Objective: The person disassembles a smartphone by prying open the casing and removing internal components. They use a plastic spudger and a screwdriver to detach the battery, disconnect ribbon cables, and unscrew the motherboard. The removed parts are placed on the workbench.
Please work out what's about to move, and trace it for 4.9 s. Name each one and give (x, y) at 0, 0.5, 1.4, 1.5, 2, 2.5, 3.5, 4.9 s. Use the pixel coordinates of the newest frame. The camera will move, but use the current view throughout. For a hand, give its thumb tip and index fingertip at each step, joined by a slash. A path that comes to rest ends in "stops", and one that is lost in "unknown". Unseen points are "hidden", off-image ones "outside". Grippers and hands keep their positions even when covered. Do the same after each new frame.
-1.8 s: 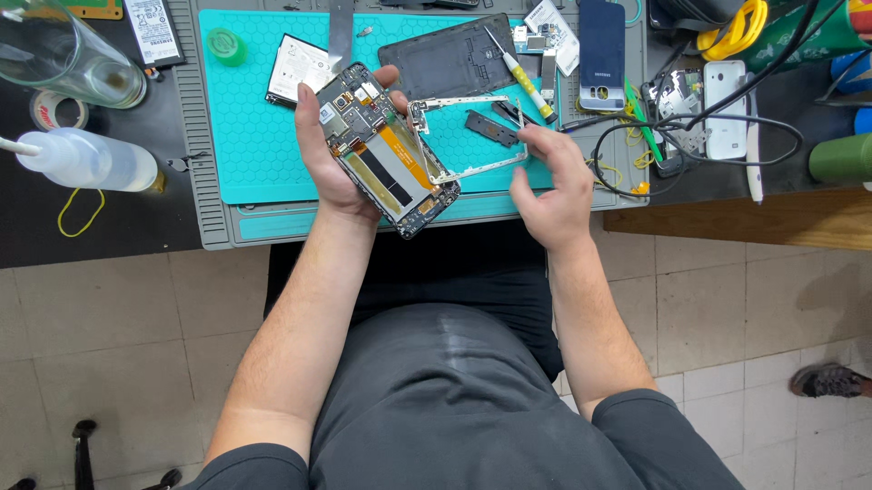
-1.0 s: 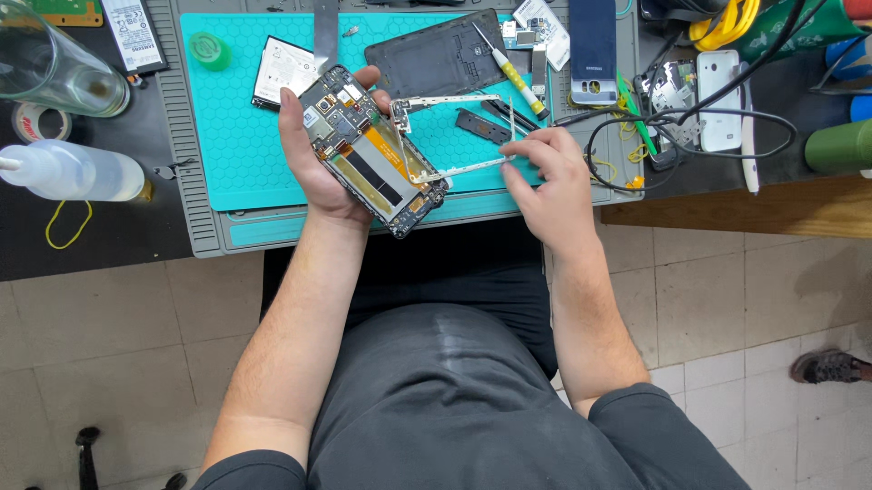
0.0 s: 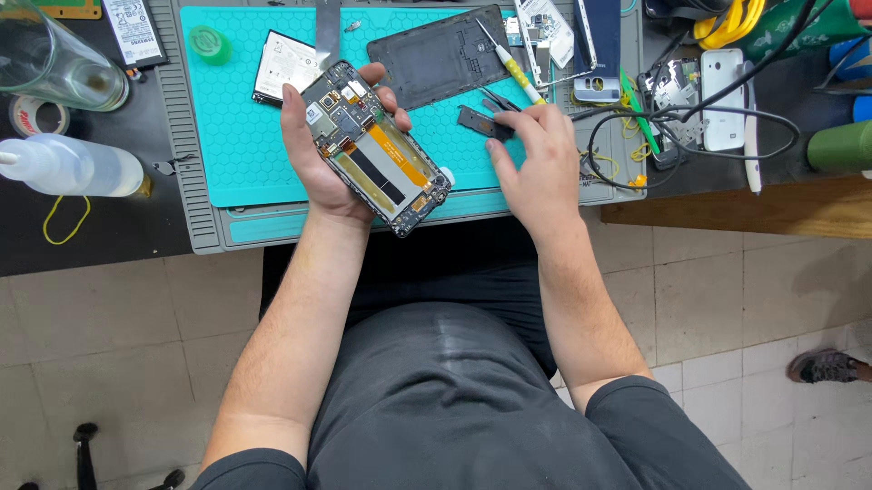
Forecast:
opened smartphone with exposed circuit board: (371, 148) (371, 149) (371, 150) (371, 150) (374, 153) (374, 154) (344, 137) (345, 136)
yellow-handled screwdriver: (516, 72) (516, 72) (516, 72) (516, 72) (516, 72) (516, 72) (567, 63) (482, 154)
orange ribbon cable: (398, 155) (398, 155) (398, 160) (398, 160) (399, 166) (399, 167) (369, 142) (377, 145)
left hand: (285, 94)/(380, 72) (286, 93)/(380, 72) (287, 91)/(386, 74) (286, 91)/(382, 75) (290, 88)/(387, 81) (289, 87)/(388, 81) (248, 82)/(337, 63) (294, 93)/(346, 73)
right hand: (493, 141)/(498, 119) (493, 148)/(489, 135) (495, 144)/(492, 124) (494, 146)/(490, 127) (492, 148)/(487, 133) (483, 148)/(492, 137) (573, 77)/(597, 73) (468, 152)/(504, 148)

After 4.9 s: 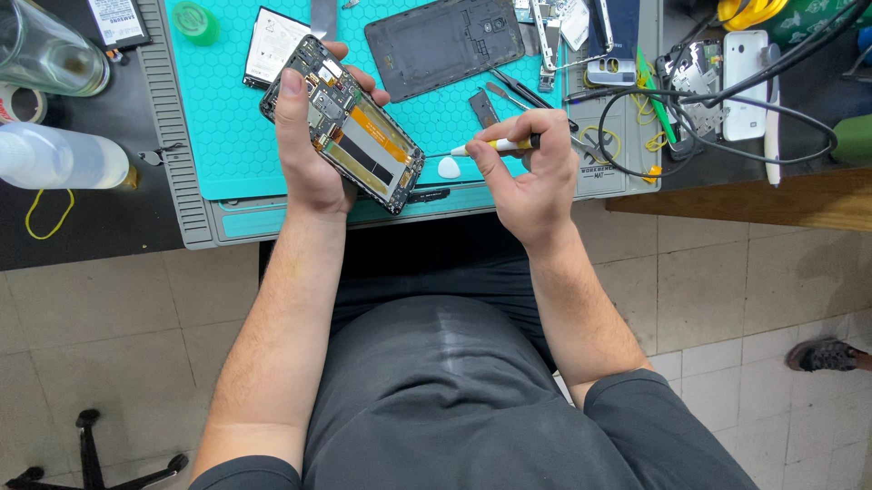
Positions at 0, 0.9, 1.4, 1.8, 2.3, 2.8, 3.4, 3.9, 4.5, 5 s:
yellow-handled screwdriver: (490, 146) (495, 156) (498, 140) (498, 141) (492, 137) (482, 147) (479, 150) (478, 152) (519, 152) (504, 149)
left hand: (288, 79)/(343, 56) (289, 78)/(341, 54) (288, 78)/(341, 54) (288, 76)/(340, 52) (284, 71)/(343, 47) (287, 69)/(341, 48) (285, 70)/(342, 49) (285, 69)/(342, 49) (243, 61)/(334, 47) (249, 60)/(341, 50)
right hand: (475, 143)/(514, 139) (481, 159)/(515, 139) (480, 137)/(499, 140) (492, 132)/(501, 142) (494, 141)/(494, 145) (465, 153)/(470, 138) (463, 153)/(469, 138) (464, 154)/(464, 143) (508, 152)/(523, 141) (499, 147)/(510, 145)

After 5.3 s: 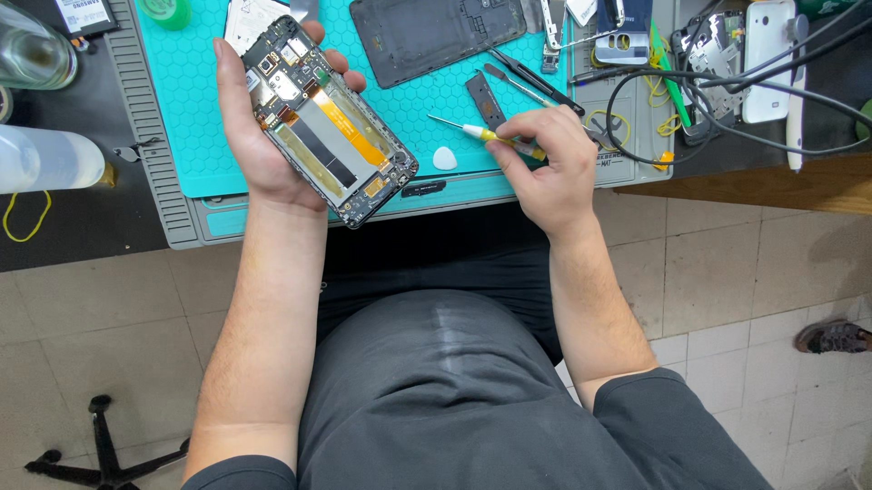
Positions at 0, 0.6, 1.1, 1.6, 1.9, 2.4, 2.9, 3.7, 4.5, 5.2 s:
opened smartphone with exposed circuit board: (326, 121) (322, 125) (319, 124) (307, 111) (307, 110) stops
yellow-handled screwdriver: (499, 139) (495, 141) (493, 140) (480, 170) (471, 165) (470, 163) (465, 150) (431, 139) (427, 139) (474, 147)
left hand: (220, 49)/(322, 35) (232, 48)/(321, 32) (235, 47)/(321, 30) (199, 70)/(287, 37) (231, 65)/(289, 28) (233, 63)/(289, 33) (244, 58)/(304, 20) stops
right hand: (490, 136)/(500, 139) (483, 139)/(490, 138) (477, 140)/(485, 134) (471, 171)/(472, 168) (459, 165)/(457, 161) (458, 161)/(457, 158) (449, 151)/(465, 153) (437, 149)/(465, 141) (443, 153)/(461, 140) (440, 151)/(463, 152)

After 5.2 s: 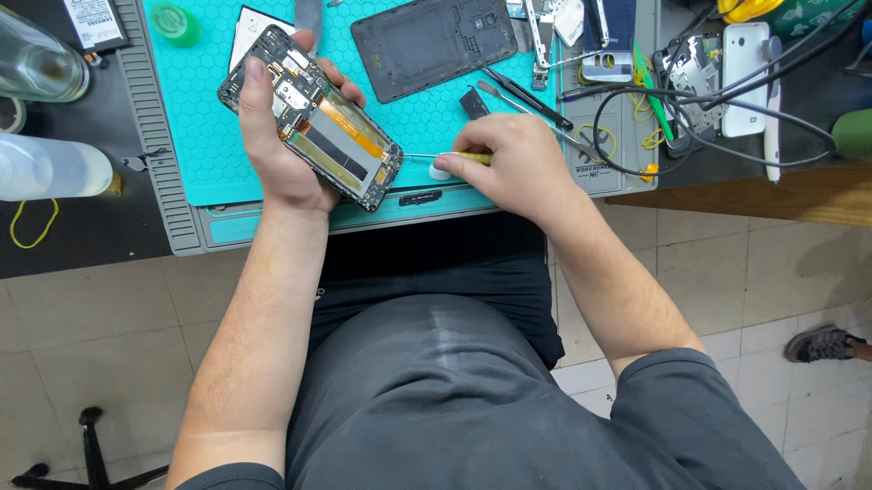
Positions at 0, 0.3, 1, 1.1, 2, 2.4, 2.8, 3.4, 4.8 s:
opened smartphone with exposed circuit board: (315, 118) (316, 118) (354, 134) (364, 136) (422, 142) (440, 143) (383, 125) (352, 112) (324, 123)
yellow-handled screwdriver: (469, 158) (467, 158) (416, 162) (409, 163) (436, 166) (434, 166) (432, 166) (431, 165) (478, 154)
orange ribbon cable: (350, 128) (353, 132) (378, 143) (384, 146) hidden hidden (397, 139) (376, 128) (359, 139)
left hand: (252, 68)/(311, 40) (253, 72)/(320, 40) (343, 133)/(389, 62) (359, 138)/(402, 63) (434, 190)/(459, 102) (452, 191)/(485, 114) (360, 118)/(445, 73) (302, 53)/(382, 57) (239, 73)/(344, 37)
right hand: (436, 162)/(458, 163) (448, 160)/(454, 158) (477, 171)/(475, 197) (474, 177)/(470, 204) (488, 182)/(469, 172) (490, 173)/(483, 183) (499, 177)/(479, 173) (502, 174)/(477, 174) (486, 164)/(469, 167)

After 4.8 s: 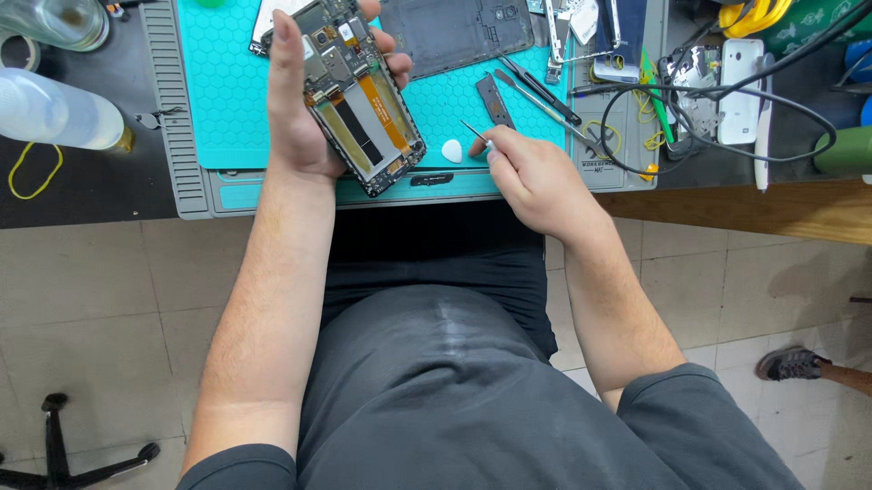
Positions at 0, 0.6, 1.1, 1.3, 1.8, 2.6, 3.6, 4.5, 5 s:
opened smartphone with exposed circuit board: (349, 93) (340, 90) (342, 91) (343, 92) (355, 93) (362, 99) (372, 106) (345, 92) (329, 84)
yellow-handled screwdriver: (488, 143) (479, 154) (462, 188) (463, 189) (464, 191) (431, 153) (487, 62) (527, 95) outside
orange ribbon cable: (381, 112) (371, 108) (373, 108) (375, 109) (382, 106) (389, 112) (415, 81) (448, 68) outside
left hand: (276, 30)/(374, 11) (236, 12)/(354, 6) (245, 12)/(362, 7) (252, 12)/(365, 9) (277, 2)/(374, 11) (309, 7)/(392, 25) (333, 18)/(403, 35) outside/(364, 5) outside
right hand: (495, 153)/(477, 156) (483, 164)/(462, 140) (452, 188)/(442, 175) (451, 186)/(441, 176) (448, 187)/(440, 177) (405, 163)/(413, 150) (456, 58)/(459, 74) (491, 88)/(490, 97) outside

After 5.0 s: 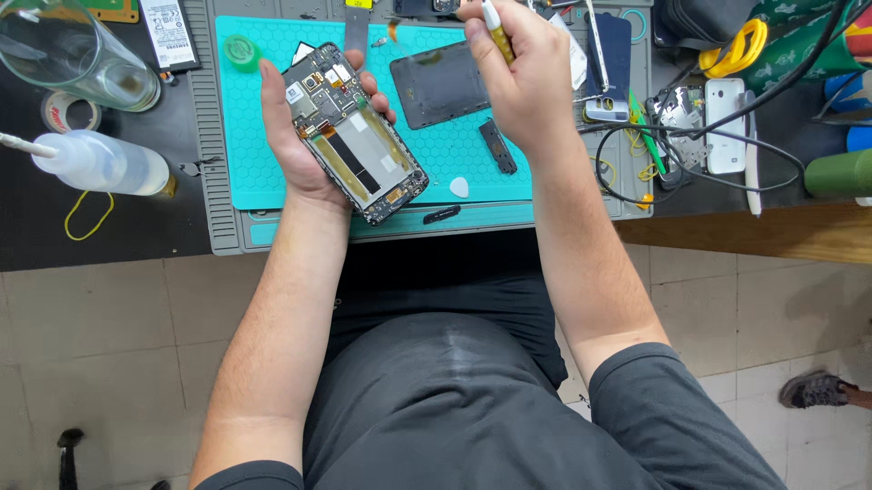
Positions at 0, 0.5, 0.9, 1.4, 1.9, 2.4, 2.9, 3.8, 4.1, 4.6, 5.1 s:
opened smartphone with exposed circuit board: (352, 133) (366, 142) (381, 144) stops
yellow-handled screwdriver: (497, 30) (481, 150) (464, 170) (431, 163) (407, 154) (416, 158) (439, 217) (446, 241) (440, 240) (450, 177) (419, 164)
orange ribbon cable: (398, 27) (421, 88) stops
left hand: (265, 70)/(358, 57) (275, 73)/(397, 75) (300, 65)/(409, 79) (302, 66)/(411, 81) (313, 68)/(417, 89) (313, 67)/(419, 88) (296, 62)/(410, 78) (291, 64)/(409, 80) (301, 67)/(416, 84) stops
right hand: (474, 21)/(460, 16) (449, 155)/(448, 154) (438, 180)/(437, 168) (410, 175)/(407, 152) (392, 155)/(382, 135) (399, 166)/(399, 156) (419, 228)/(420, 223) (430, 251)/(429, 245) (419, 250)/(419, 245) (450, 178)/(420, 177) (415, 168)/(409, 158)

